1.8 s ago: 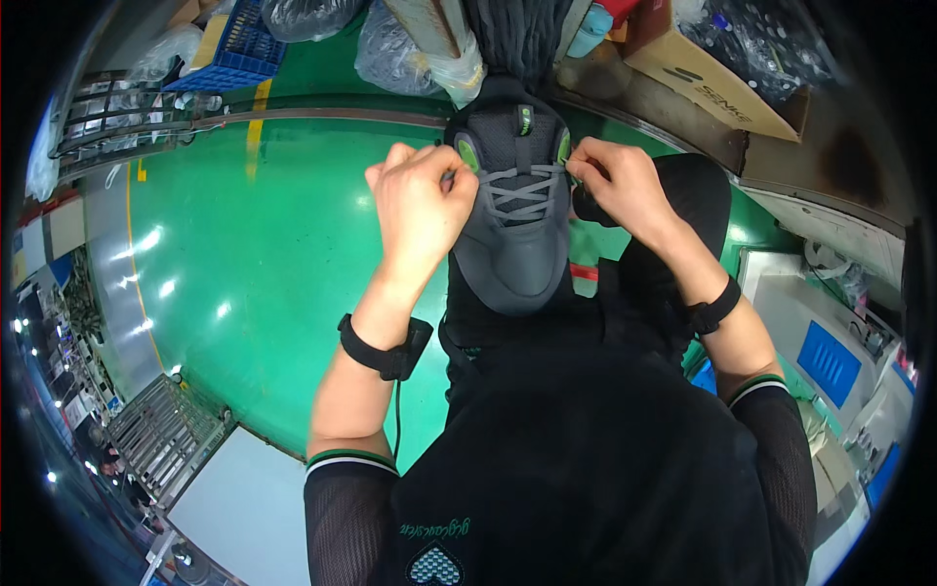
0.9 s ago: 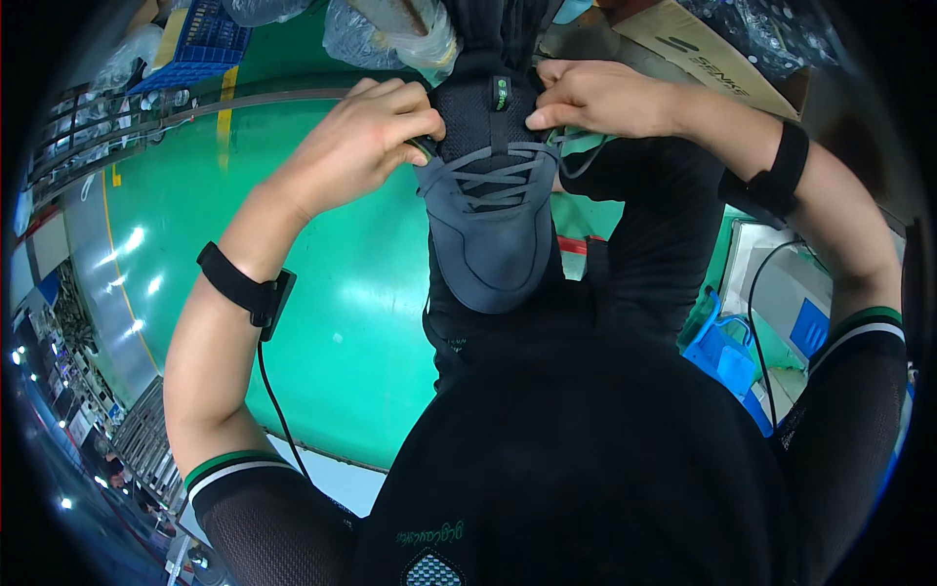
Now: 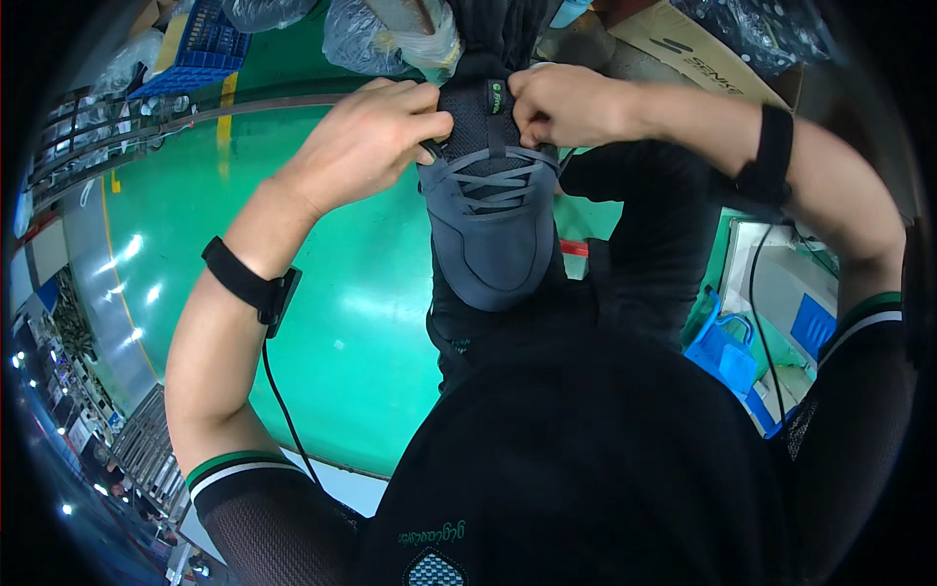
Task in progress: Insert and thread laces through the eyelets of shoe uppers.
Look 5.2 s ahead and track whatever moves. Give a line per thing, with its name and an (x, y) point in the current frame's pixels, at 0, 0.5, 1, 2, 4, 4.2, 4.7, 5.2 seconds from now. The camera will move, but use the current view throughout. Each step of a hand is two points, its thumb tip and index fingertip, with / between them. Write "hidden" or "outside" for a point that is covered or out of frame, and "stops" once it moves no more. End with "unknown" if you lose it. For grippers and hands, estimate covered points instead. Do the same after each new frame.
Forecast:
gray and black shoe upper: (492, 195) (478, 201) (489, 200) (487, 189) (490, 183) (500, 170) hidden hidden
gray shoelace: (493, 182) (469, 187) (525, 157) (490, 172) (503, 167) (515, 156) hidden hidden
left hand: (434, 147)/(432, 133) (439, 107)/(432, 115) (497, 161)/(485, 120) (410, 151)/(405, 156) (400, 120)/(404, 115) (445, 143)/(451, 133) unknown
right hand: (537, 148)/(544, 147) (485, 120)/(466, 136) (579, 104)/(546, 70) (562, 121)/(556, 104) (564, 108)/(544, 101) (587, 112)/(561, 88) unknown

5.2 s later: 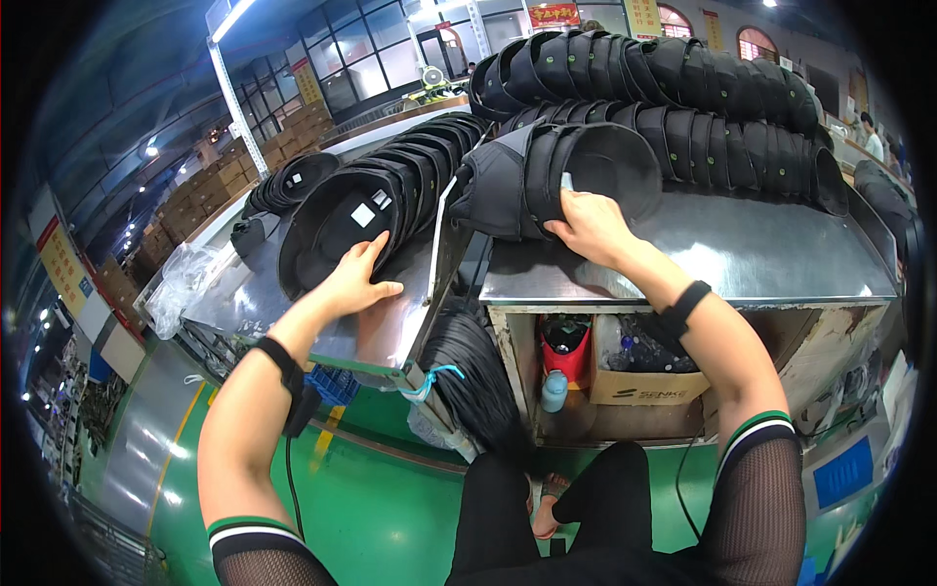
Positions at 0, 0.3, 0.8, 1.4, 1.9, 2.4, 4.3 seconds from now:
gray and black shoe upper: (609, 173) (688, 221) (756, 197) (811, 199) (476, 509) (491, 514) (494, 504)
nested stack of dark shoe uppers: (552, 179) (594, 202) (673, 167) (725, 224) hidden hidden hidden
nested stack of dark shoe uppers: (495, 185) (509, 180) (543, 198) (538, 212) hidden hidden hidden
left hand: (397, 293)/(382, 234) (508, 250)/(450, 173) (490, 170)/(485, 163) (495, 294)/(487, 242) (457, 482)/(422, 446) (471, 483)/(449, 467) (360, 540)/(362, 533)
right hand: (551, 225)/(568, 208) (591, 248)/(609, 225) (679, 220)/(695, 199) (798, 213)/(800, 230) (517, 428)/(514, 410) (497, 398)/(502, 382) (659, 420)/(656, 419)

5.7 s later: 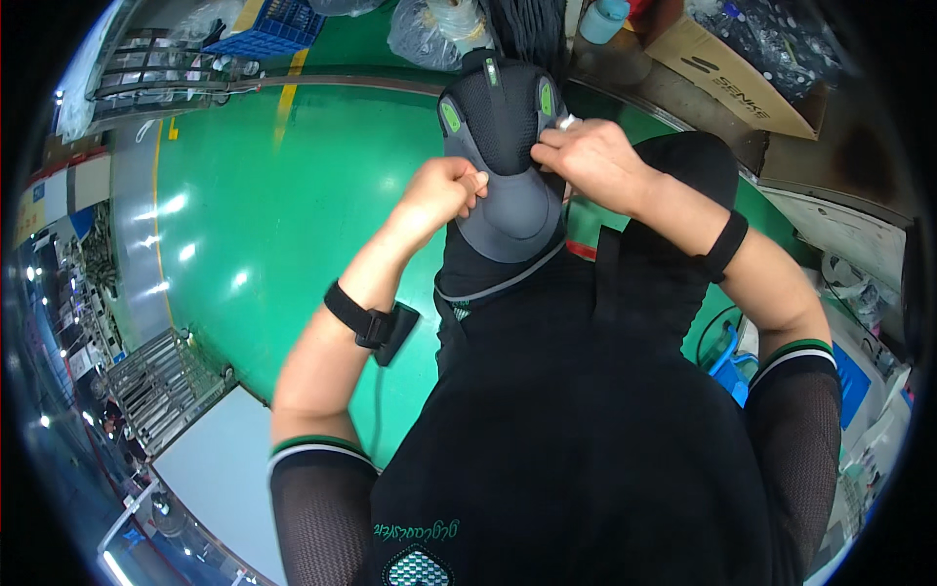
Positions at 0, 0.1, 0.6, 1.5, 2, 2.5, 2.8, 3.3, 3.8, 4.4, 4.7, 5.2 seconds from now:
gray and black shoe upper: (505, 164) (511, 163) (513, 164) (516, 149) (501, 163) (506, 158) (484, 149) (498, 165) (507, 161) (507, 161) (502, 160) (514, 164)
gray shoelace: (505, 286) (511, 279) (504, 287) (500, 286) (502, 283) (501, 280) (469, 291) (479, 242) (497, 159) (502, 173) (496, 169) (520, 164)
left hand: (492, 183)/(484, 195) (484, 180)/(484, 165) (483, 168)/(477, 148) (483, 147)/(482, 143) (460, 159)/(461, 156) (447, 139)/(442, 113) (446, 227)/(441, 218) (532, 301)/(534, 240) (243, 218)/(244, 209) (338, 228)/(336, 226) (452, 169)/(446, 167) (484, 160)/(469, 157)
right hand: (560, 166)/(553, 158) (556, 157)/(544, 143) (550, 162)/(556, 142) (536, 115)/(544, 114) (506, 151)/(504, 159) (485, 158)/(479, 154) (480, 253)/(469, 260) unknown

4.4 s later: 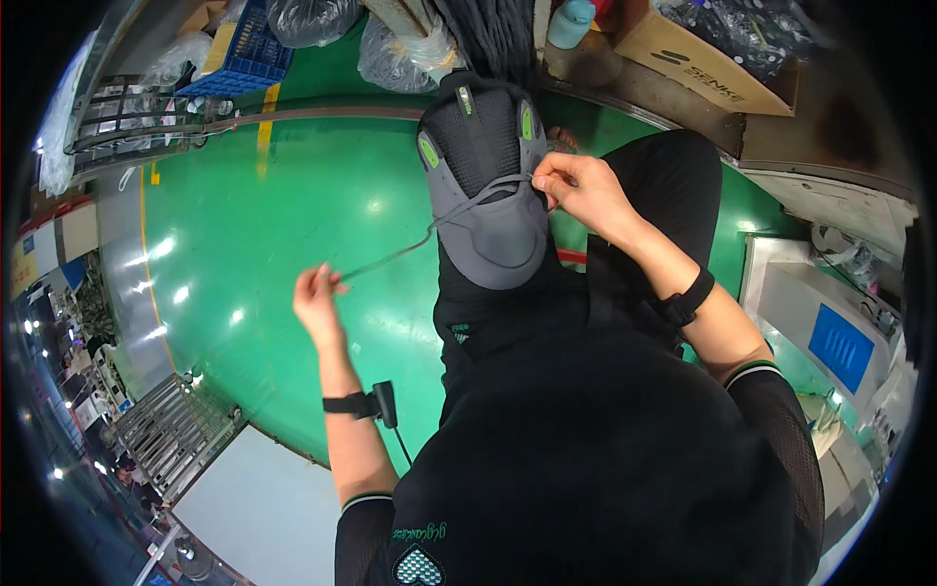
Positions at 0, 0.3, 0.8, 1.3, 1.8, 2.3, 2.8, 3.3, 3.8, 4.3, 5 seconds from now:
gray shoelace: (483, 195) (477, 196) (501, 188) (492, 183) (464, 197) (504, 177) (487, 191) (485, 189) (494, 186) (487, 186) (508, 187)
left hand: (325, 268)/(323, 267) (433, 202)/(427, 200) (464, 187)/(449, 186) (451, 200)/(450, 182) (458, 143)/(457, 155) (460, 169)/(463, 145) (331, 209)/(335, 200) (433, 192)/(432, 195) (452, 175)/(447, 174) (441, 185)/(439, 172) (478, 153)/(460, 144)
right hand: (538, 180)/(538, 185) (528, 182)/(533, 166) (553, 157)/(534, 147) (530, 171)/(537, 158) (477, 267)/(487, 257) (555, 114)/(532, 89) (576, 136)/(573, 136) (544, 167)/(544, 160) (545, 149)/(546, 140) (537, 160)/(541, 147) (483, 331)/(492, 311)

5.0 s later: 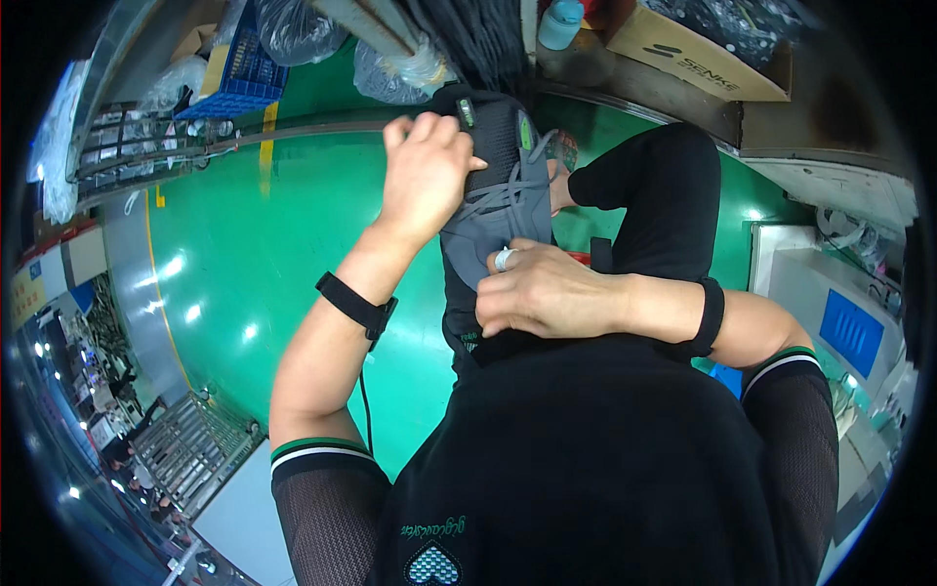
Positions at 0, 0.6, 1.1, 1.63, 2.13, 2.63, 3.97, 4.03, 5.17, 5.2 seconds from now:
gray shoelace: (509, 198) (531, 183) (516, 193) (519, 186) (494, 193) (498, 194) (490, 194) (495, 196) (499, 189) (498, 189)
left hand: (479, 164)/(461, 157) (490, 167)/(468, 158) (474, 159)/(471, 153) (489, 137)/(484, 130) (467, 185)/(464, 175) (479, 163)/(470, 164) (468, 168)/(461, 167) (463, 164)/(457, 162) (466, 199)/(466, 181) (480, 211)/(477, 191)
right hand: (491, 340)/(499, 320) (533, 244)/(527, 235) (542, 184)/(539, 184) (523, 140)/(524, 136) (510, 151)/(498, 137) (488, 145)/(489, 134) (496, 155)/(491, 151) (510, 145)/(505, 141) (528, 146)/(526, 143) (530, 148)/(527, 145)

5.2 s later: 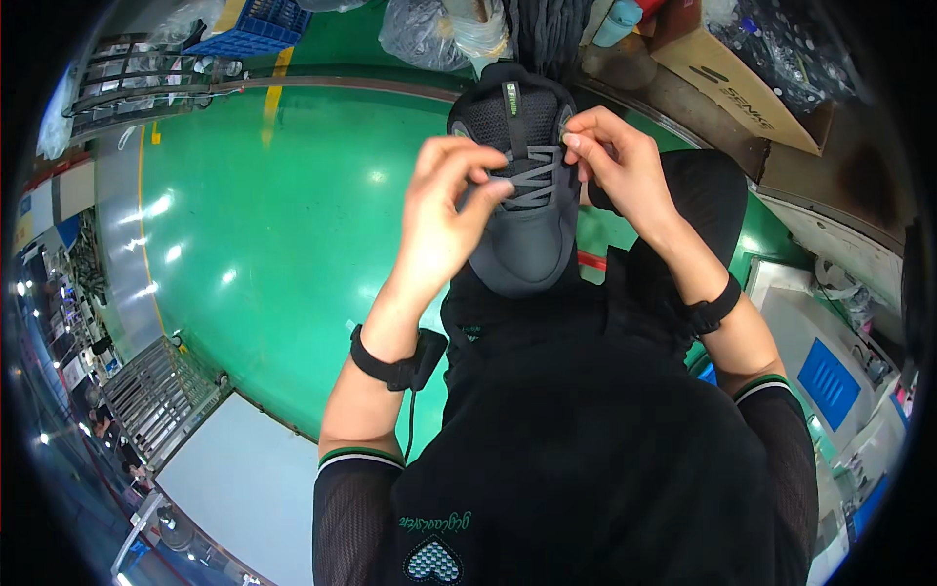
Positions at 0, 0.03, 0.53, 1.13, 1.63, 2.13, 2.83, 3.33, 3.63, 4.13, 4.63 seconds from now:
gray shoelace: (530, 179) (529, 178) (511, 175) (527, 173) (522, 176) (526, 172) (530, 177) (526, 178) (509, 181) (500, 192) (560, 143)
left hand: (494, 183)/(497, 164) (507, 199)/(508, 177) (499, 207)/(493, 206) (441, 154)/(450, 146) (461, 150)/(450, 156) (459, 152)/(459, 149) (482, 134)/(497, 113) (464, 146)/(489, 116) (455, 143)/(476, 136) (458, 156)/(460, 138) (526, 164)/(530, 155)
right hand: (569, 139)/(566, 135) (569, 141)/(566, 137) (541, 164)/(551, 157) (581, 114)/(576, 112) (577, 145)/(580, 133) (590, 132)/(580, 109) (577, 147)/(572, 129) (552, 134)/(548, 133) (506, 164)/(508, 162) (480, 159)/(477, 149) (723, 105)/(709, 124)

